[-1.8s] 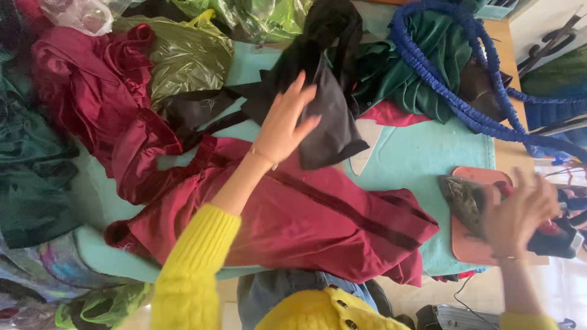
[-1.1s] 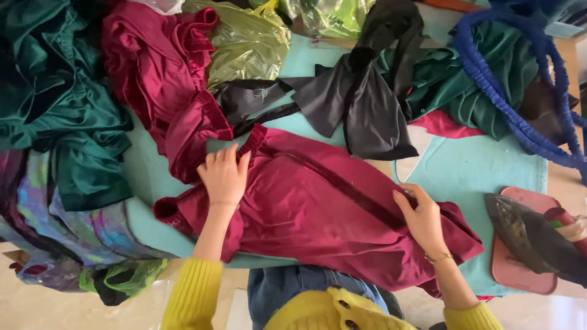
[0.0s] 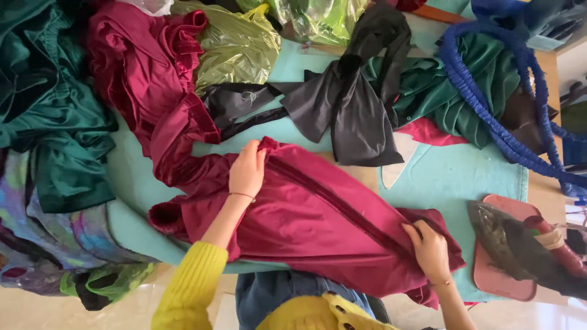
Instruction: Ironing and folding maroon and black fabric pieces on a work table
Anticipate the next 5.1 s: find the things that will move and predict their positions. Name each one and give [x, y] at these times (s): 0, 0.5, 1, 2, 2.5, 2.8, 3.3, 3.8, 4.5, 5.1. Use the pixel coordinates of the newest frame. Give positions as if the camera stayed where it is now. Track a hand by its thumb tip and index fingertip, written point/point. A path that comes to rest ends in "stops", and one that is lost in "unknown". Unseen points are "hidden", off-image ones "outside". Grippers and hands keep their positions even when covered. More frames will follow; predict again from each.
maroon trousers with dark seam: [316, 220] [321, 218] [310, 217] [314, 219] [291, 242] stops
black pressing cloth: [344, 115] [344, 115] [344, 115] [344, 115] [337, 105] [363, 141] [387, 150] [356, 139] [323, 177] [294, 173]
left hand: [262, 151]/[260, 146] [270, 155]/[260, 144] [301, 211]/[280, 182] [298, 187]/[288, 173] [342, 148]/[354, 130] [353, 143]/[352, 137] [311, 155]/[303, 149] [251, 108]/[262, 94] [313, 228]/[314, 186] [291, 193]/[278, 170]
right hand: [405, 226]/[414, 238] [405, 216]/[408, 213] [277, 148]/[283, 145] [353, 186]/[362, 162] [373, 150]/[367, 143] [440, 148]/[429, 148] [482, 137]/[472, 143] [495, 167]/[483, 168] [341, 230]/[338, 202] [525, 241]/[537, 226]

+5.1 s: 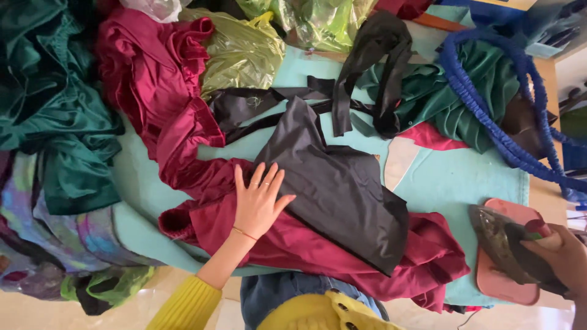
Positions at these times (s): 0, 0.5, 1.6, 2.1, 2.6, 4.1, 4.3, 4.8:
steam iron with red handle and blue hose: [525, 249] [356, 211] [304, 190] [344, 218] [301, 185] [329, 201] [349, 217] [422, 245]
left hand: [294, 195]/[281, 173] [256, 176]/[255, 162] [244, 178]/[243, 167] stops
right hand: [523, 243]/[534, 228] [365, 198]/[354, 192] [283, 167]/[300, 156] [331, 207]/[350, 197] [282, 167]/[297, 157] [306, 189]/[324, 180] [328, 210]/[347, 200] [408, 234]/[424, 218]

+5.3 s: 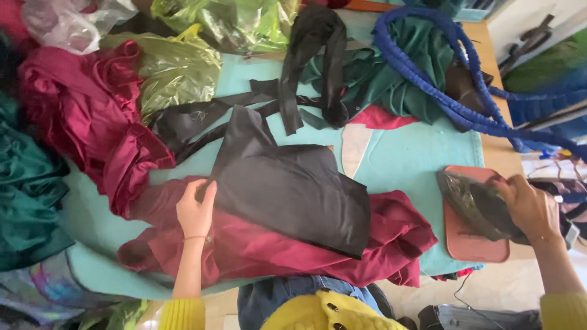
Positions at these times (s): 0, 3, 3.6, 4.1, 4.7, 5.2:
maroon trousers with dark seam: [271, 252] [205, 192] [198, 207] [207, 203] [191, 216] [193, 222]
black pressing cloth: [289, 188] [227, 87] stops
steam iron with red handle and blue hose: [495, 209] [482, 206] stops
left hand: [212, 185]/[207, 183] outside [115, 193]/[109, 185] [170, 184]/[166, 176] [160, 224]/[160, 206] [187, 216]/[186, 207]
right hand: [496, 184]/[508, 187] [381, 233]/[374, 225] [367, 171]/[368, 162] [390, 188]/[387, 187] [380, 196]/[363, 195] [382, 187]/[373, 185]

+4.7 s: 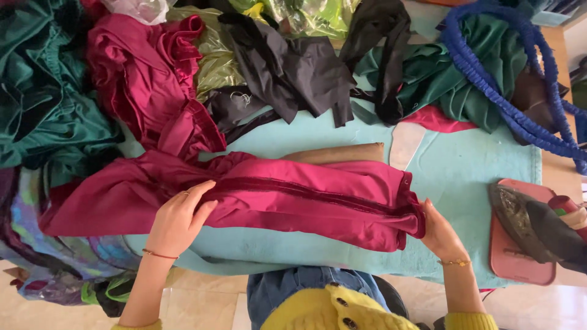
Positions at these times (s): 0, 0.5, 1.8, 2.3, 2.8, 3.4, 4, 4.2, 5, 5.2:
maroon trousers with dark seam: [238, 197] [242, 204] [277, 230] [259, 208] [252, 208] [258, 213] [265, 223] [264, 212] [253, 206] [253, 206]
left hand: [214, 202]/[215, 184] [238, 198]/[235, 188] [216, 193]/[209, 198] [252, 152]/[244, 144] [330, 223]/[330, 195] [270, 169]/[265, 160] [239, 200]/[218, 195] [249, 175]/[228, 170] [303, 221]/[300, 217] [303, 221]/[300, 218]
right hand: [426, 201]/[406, 198] [434, 192]/[424, 189] [520, 210]/[506, 210] [429, 178]/[437, 174] [368, 199]/[363, 178] [407, 184]/[419, 184] [502, 226]/[504, 227] [471, 191]/[473, 195] [410, 190]/[417, 190] [406, 187]/[413, 189]

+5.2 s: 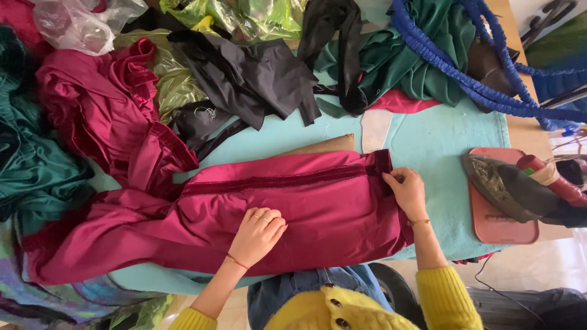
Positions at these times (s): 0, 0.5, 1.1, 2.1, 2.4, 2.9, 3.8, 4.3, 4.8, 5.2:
maroon trousers with dark seam: [234, 220] [232, 220] [236, 226] [233, 252] [235, 278] [236, 223] stops
black pressing cloth: [252, 78] [252, 78] [252, 78] [252, 78] [252, 78] [252, 78] [252, 78] [252, 78] [262, 84] [305, 143]
left hand: [286, 226]/[283, 224] [284, 229]/[281, 229] [246, 173]/[244, 170] [182, 242]/[174, 246] [181, 281]/[167, 287] [237, 178]/[227, 177] [301, 232]/[282, 202] [275, 147]/[263, 139] [287, 134]/[279, 149] [309, 170]/[309, 162]
right hand: [383, 175]/[390, 175] [422, 172]/[393, 182] [415, 180]/[412, 192] [578, 228]/[559, 197] [529, 223]/[536, 217] [406, 160]/[407, 163] [345, 202]/[344, 176] [374, 205]/[377, 181] [377, 200]/[377, 176] [344, 178]/[345, 154]

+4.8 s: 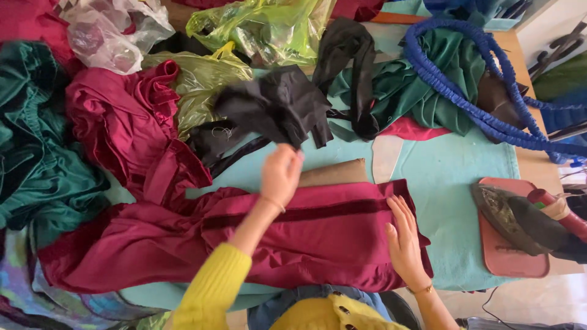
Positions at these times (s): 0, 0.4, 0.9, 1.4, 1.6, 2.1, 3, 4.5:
black pressing cloth: [280, 105] [318, 164] [319, 170] [345, 175] [364, 151] [348, 152] [337, 211] [325, 221]
steam iron with red handle and blue hose: [530, 223] [530, 223] [530, 223] [530, 223] [530, 223] [530, 223] [530, 223] [329, 230]
left hand: [301, 154]/[292, 168] [320, 190]/[321, 182] [327, 167]/[325, 165] [292, 150]/[298, 135] [255, 129]/[273, 111] [283, 140]/[279, 134] [343, 245]/[333, 208] [259, 227]/[257, 208]
right hand: [388, 223]/[388, 200] [356, 199]/[357, 176] [333, 199]/[345, 158] [382, 154]/[381, 141] [417, 131]/[419, 125] [418, 132]/[421, 128] [344, 248]/[339, 212] [295, 228]/[309, 210]

